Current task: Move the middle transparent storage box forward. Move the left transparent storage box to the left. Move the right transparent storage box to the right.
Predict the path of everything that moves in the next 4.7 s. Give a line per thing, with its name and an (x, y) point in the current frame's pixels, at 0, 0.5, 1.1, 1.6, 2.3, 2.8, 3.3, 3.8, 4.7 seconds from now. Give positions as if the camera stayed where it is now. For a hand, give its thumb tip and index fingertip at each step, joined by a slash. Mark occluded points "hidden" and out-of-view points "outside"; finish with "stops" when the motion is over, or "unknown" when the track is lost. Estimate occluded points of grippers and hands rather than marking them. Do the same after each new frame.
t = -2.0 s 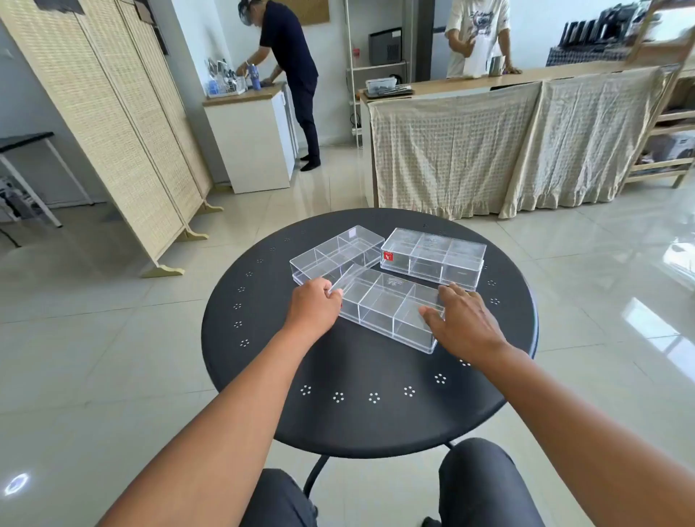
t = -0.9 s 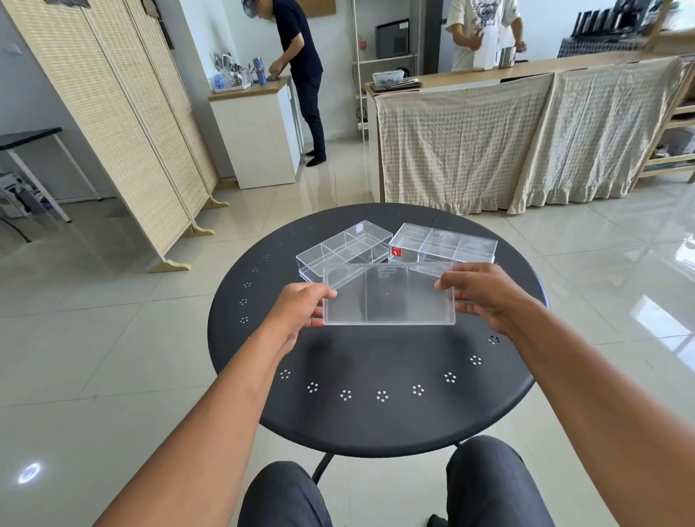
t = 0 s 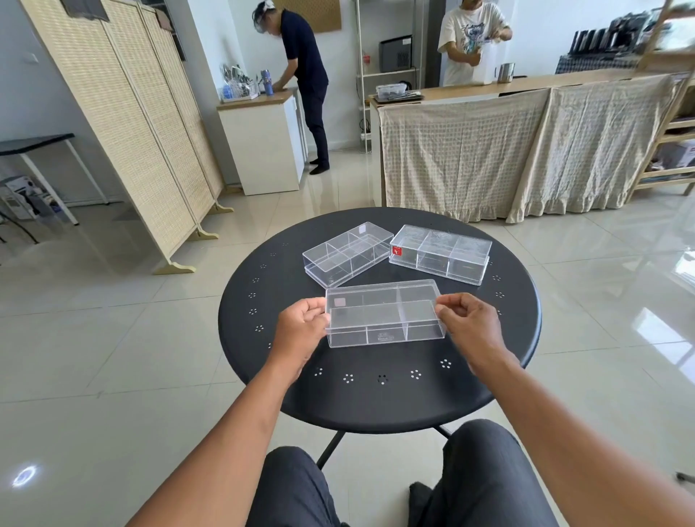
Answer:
transparent compartment storage box: (349, 253) (349, 253) (335, 253) (329, 245) (326, 241) (321, 258) (335, 250) stops
transparent compartment storage box: (440, 253) (440, 253) (440, 253) (440, 253) (440, 253) (440, 253) (440, 253) (448, 252) (448, 241)
left hand: (324, 319)/(332, 308) (311, 260)/(311, 273) (297, 258)/(294, 263) (292, 254)/(291, 252) (291, 267)/(282, 241) (280, 275)/(277, 266) (351, 232)/(355, 231) (403, 247)/(403, 247) (400, 238)/(403, 236)
right hand: (437, 308)/(435, 306) (401, 238)/(406, 234) (368, 233)/(376, 238) (357, 237)/(364, 232) (362, 248)/(370, 234) (369, 265)/(371, 269) (467, 223)/(479, 235) (487, 248)/(495, 265) (491, 243)/(493, 229)

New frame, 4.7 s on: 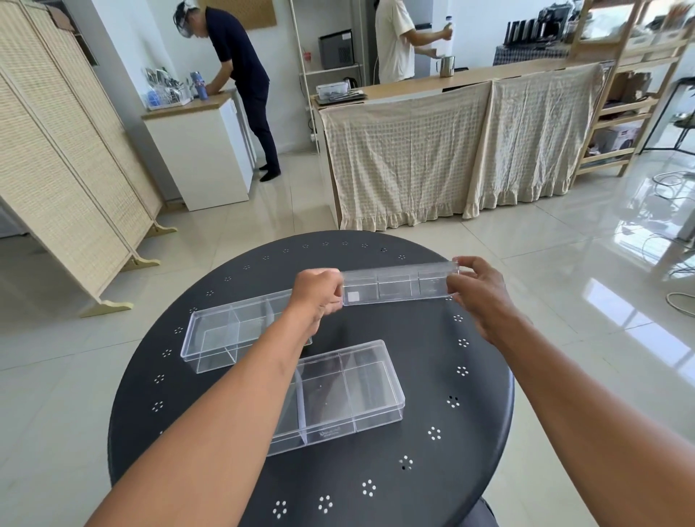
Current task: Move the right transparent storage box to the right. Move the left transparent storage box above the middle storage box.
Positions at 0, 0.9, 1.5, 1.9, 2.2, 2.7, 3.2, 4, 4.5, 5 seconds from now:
transparent compartment storage box: (328, 398) (328, 398) (328, 398) (328, 398) (328, 398) (328, 398) (328, 398) (249, 367) (214, 327) (217, 321)
transparent compartment storage box: (239, 329) (239, 329) (232, 330) (217, 301) (218, 288) (220, 282) stops
transparent compartment storage box: (397, 284) (398, 303) stops
left hand: (339, 287)/(343, 284) (236, 293)/(244, 280) (182, 347)/(174, 356) (169, 322)/(166, 316) (172, 300)/(172, 301) (153, 322)/(155, 315) (215, 381)/(218, 389) (169, 377)/(172, 391) (153, 327)/(154, 337) (162, 322)/(164, 331)
right hand: (446, 284)/(448, 266) (380, 270)/(384, 255) (299, 309)/(295, 313) (276, 292)/(265, 285) (270, 278)/(261, 272) (278, 268)/(277, 266) (351, 322)/(348, 334) (303, 341)/(308, 358) (268, 303)/(270, 316) (268, 297)/(272, 312)

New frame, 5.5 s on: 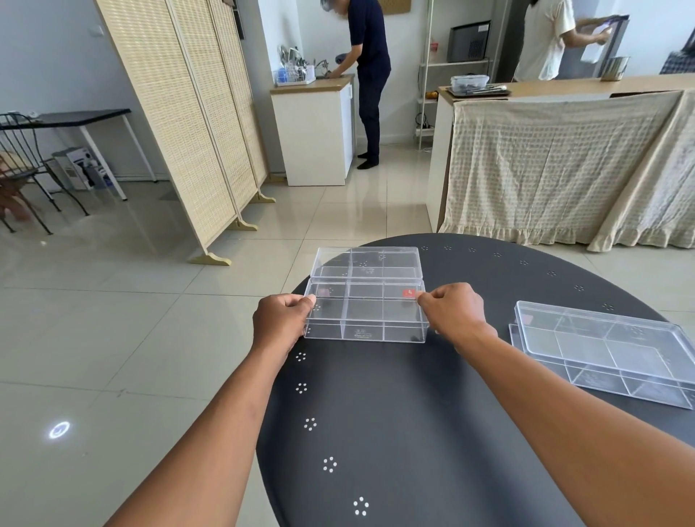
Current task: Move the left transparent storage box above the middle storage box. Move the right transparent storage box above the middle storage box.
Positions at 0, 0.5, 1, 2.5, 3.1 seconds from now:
transparent compartment storage box: (603, 352) (603, 352) (603, 352) (365, 359) (363, 355)
left hand: (314, 295)/(313, 306) (320, 278)/(323, 275) (512, 327)/(518, 347) (290, 364)/(291, 384) (289, 356)/(289, 374)
right hand: (422, 294)/(433, 313) (488, 278)/(511, 310) outside (435, 359)/(437, 373) (434, 352)/(434, 370)

